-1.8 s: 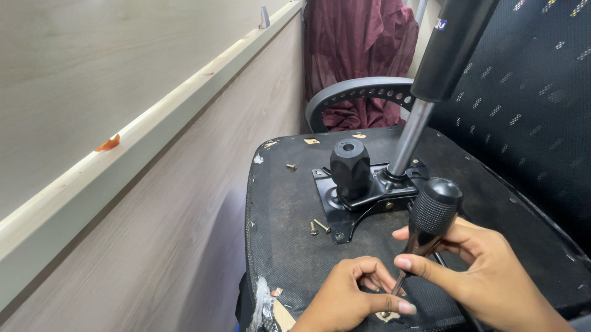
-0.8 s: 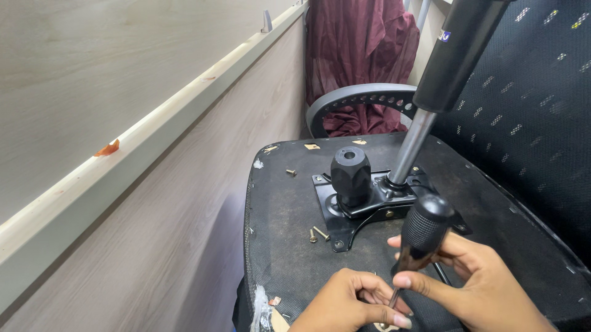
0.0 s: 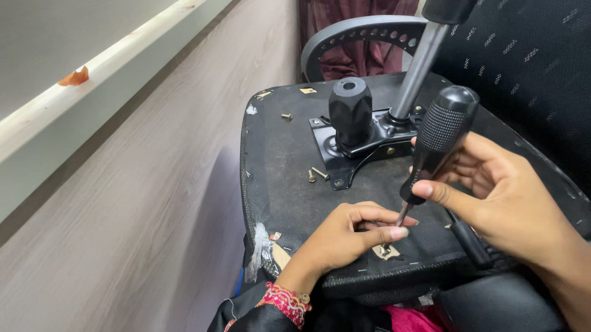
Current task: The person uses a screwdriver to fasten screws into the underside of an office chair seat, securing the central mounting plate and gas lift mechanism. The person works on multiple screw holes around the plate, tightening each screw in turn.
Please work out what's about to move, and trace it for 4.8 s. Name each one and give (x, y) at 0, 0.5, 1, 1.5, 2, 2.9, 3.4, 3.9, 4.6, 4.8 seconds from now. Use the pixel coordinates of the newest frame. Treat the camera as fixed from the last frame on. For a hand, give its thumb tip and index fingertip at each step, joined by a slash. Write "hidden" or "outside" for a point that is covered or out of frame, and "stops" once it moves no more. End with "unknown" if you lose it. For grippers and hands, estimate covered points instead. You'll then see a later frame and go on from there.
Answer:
black-handled screwdriver: (429, 160) (417, 161) (421, 161) (414, 165) (422, 155) (418, 159) (425, 155) (427, 155) (431, 157) (425, 152)
left hand: (401, 236)/(409, 226) (398, 236)/(403, 227) (399, 237)/(400, 229) (405, 244)/(385, 235) (402, 238)/(406, 229) (404, 240)/(391, 232) (402, 235)/(408, 222) (401, 237)/(399, 228) stops
right hand: (421, 191)/(418, 157) (411, 199)/(406, 166) (409, 201)/(404, 172) (403, 208)/(393, 178) (414, 191)/(404, 157) (408, 199)/(398, 170) (415, 188)/(410, 157) (406, 194)/(402, 167) (426, 188)/(415, 143) (410, 191)/(406, 160)

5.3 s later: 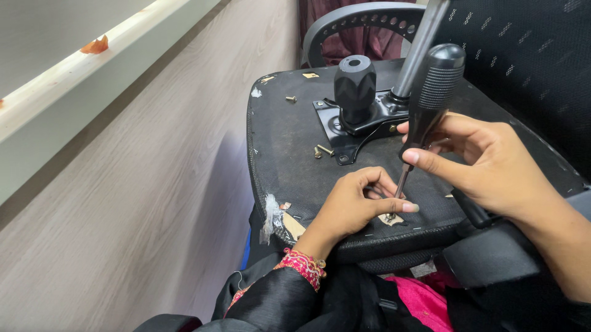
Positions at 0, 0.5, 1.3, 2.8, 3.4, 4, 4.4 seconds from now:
black-handled screwdriver: (423, 122) (434, 124) (423, 126) (453, 132) (441, 121) (430, 119) (438, 118)
left hand: (410, 210)/(395, 202) (403, 202)/(408, 196) (406, 209)/(397, 198) (415, 217)/(392, 208) (408, 209)/(402, 202) (410, 212)/(396, 203) (402, 204)/(407, 199)
right hand: (412, 161)/(403, 128) (430, 152)/(416, 112) (411, 170)/(405, 141) (412, 166)/(418, 132) (423, 141)/(413, 127) (415, 158)/(414, 126) (427, 147)/(424, 112)

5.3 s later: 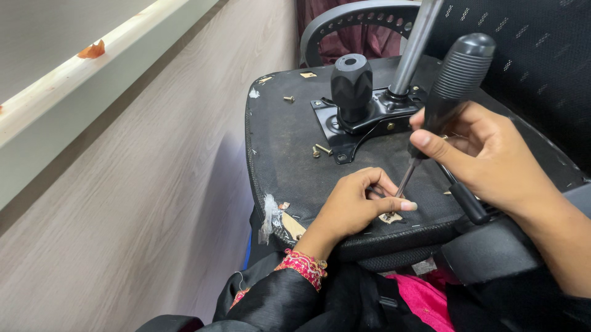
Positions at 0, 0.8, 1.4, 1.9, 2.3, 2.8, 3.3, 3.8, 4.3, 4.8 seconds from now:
left hand: (410, 208)/(393, 200) (403, 201)/(404, 192) (405, 208)/(405, 198) (405, 205)/(403, 195) (407, 207)/(399, 196) (409, 207)/(409, 201) stops
right hand: (418, 141)/(415, 121) (427, 134)/(424, 115) (419, 147)/(425, 112) (415, 149)/(415, 121) (413, 155)/(412, 132) (416, 153)/(417, 128) (413, 152)/(418, 124) (420, 147)/(417, 107) (421, 142)/(422, 114) (425, 142)/(429, 102)

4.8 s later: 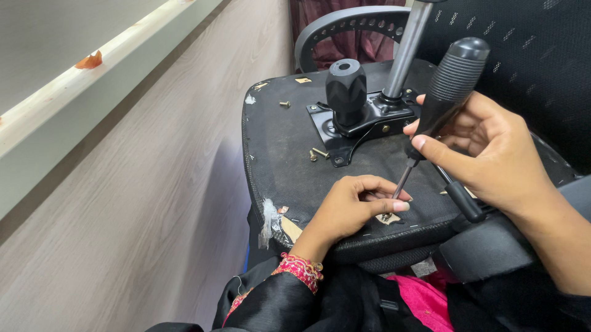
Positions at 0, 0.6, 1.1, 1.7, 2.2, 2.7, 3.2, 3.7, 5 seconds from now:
right hand: (420, 144)/(423, 105) (412, 152)/(420, 117) (411, 148)/(410, 115) (413, 151)/(409, 111) (408, 146)/(407, 128) (410, 143)/(410, 117) (417, 141)/(413, 121) (419, 146)/(420, 96) (415, 155)/(420, 97)

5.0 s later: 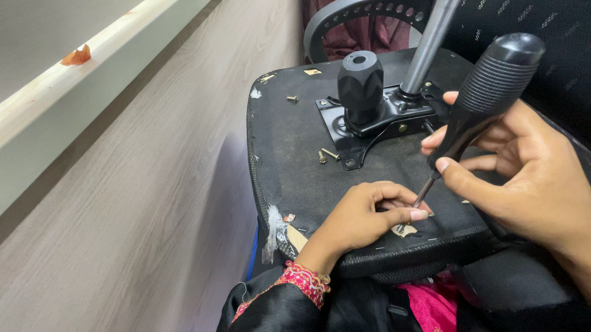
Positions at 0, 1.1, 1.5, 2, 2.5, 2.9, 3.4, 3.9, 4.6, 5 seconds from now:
black-handled screwdriver: (464, 124) (446, 120) (457, 120) (450, 122) (454, 123) (450, 123) (450, 120) (448, 120) stops
left hand: (424, 216)/(427, 209) (420, 214)/(429, 206) (420, 214)/(423, 205) (422, 217)/(415, 207) (423, 215)/(413, 209) (421, 215)/(415, 210) (419, 210)/(425, 203) (421, 213)/(418, 206) (422, 216)/(413, 210) (423, 219)/(408, 210)
right hand: (442, 168)/(451, 101) (446, 152)/(436, 111) (433, 160)/(438, 126) (437, 162)/(438, 125) (435, 163)/(440, 125) (435, 159)/(440, 131) (437, 158)/(441, 140) (434, 159)/(428, 135) (434, 160)/(425, 136) (429, 168)/(430, 137)

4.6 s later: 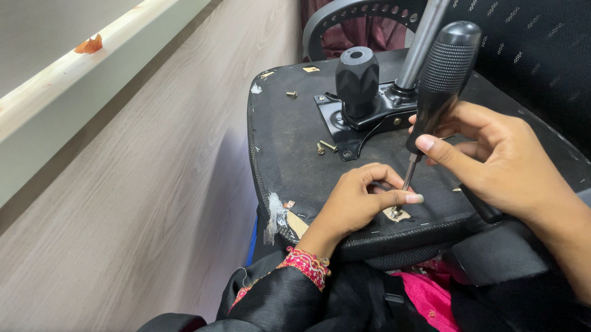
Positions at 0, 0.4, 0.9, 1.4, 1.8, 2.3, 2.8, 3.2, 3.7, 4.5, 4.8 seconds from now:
black-handled screwdriver: (432, 107) (433, 108) (408, 115) (360, 126) (409, 117) (436, 98) (446, 90) (451, 90) (449, 89) (452, 96) (446, 102)
left hand: (413, 200)/(405, 195) (415, 203)/(401, 195) (415, 205)/(393, 199) (413, 200)/(398, 193) (421, 209)/(423, 193) (412, 234)/(405, 203) (404, 219)/(402, 204) (402, 220)/(407, 204) (414, 223)/(403, 197) (411, 221)/(389, 199) (407, 220)/(391, 202)
right hand: (423, 144)/(415, 123) (418, 150)/(419, 123) (420, 154)/(420, 123) (405, 170)/(401, 119) (406, 167)/(409, 133) (428, 136)/(431, 123) (434, 126)/(434, 112) (440, 123)/(435, 113) (439, 125)/(432, 114) (441, 131)/(425, 114) (435, 136)/(422, 115)

